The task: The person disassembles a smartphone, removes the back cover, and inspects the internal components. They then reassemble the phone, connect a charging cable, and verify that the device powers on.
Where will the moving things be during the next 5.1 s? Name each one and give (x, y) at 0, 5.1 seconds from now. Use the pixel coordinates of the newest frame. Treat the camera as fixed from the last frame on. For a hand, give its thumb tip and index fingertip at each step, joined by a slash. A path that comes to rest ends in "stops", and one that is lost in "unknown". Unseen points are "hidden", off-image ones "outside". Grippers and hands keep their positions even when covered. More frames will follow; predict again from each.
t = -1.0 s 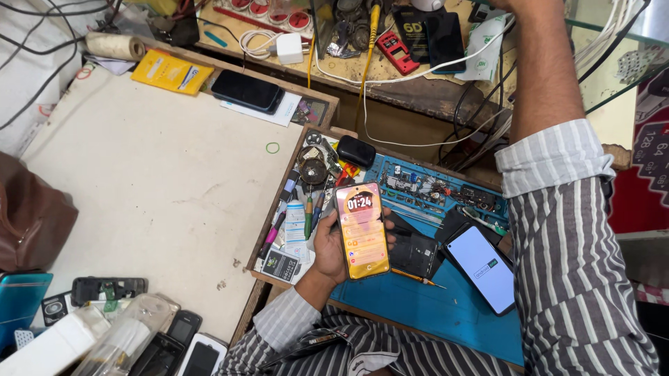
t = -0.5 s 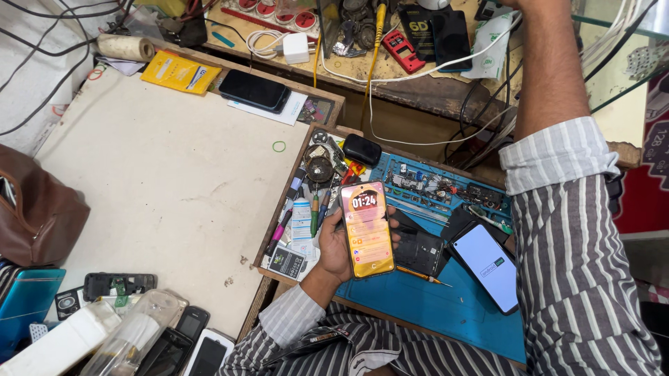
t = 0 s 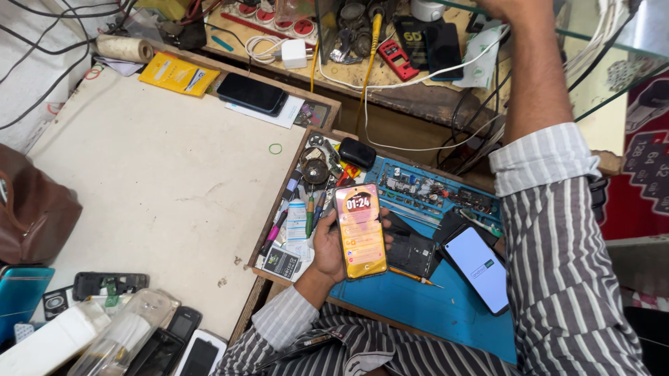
left hand: (331, 208)/(383, 209) (344, 216)/(387, 216)

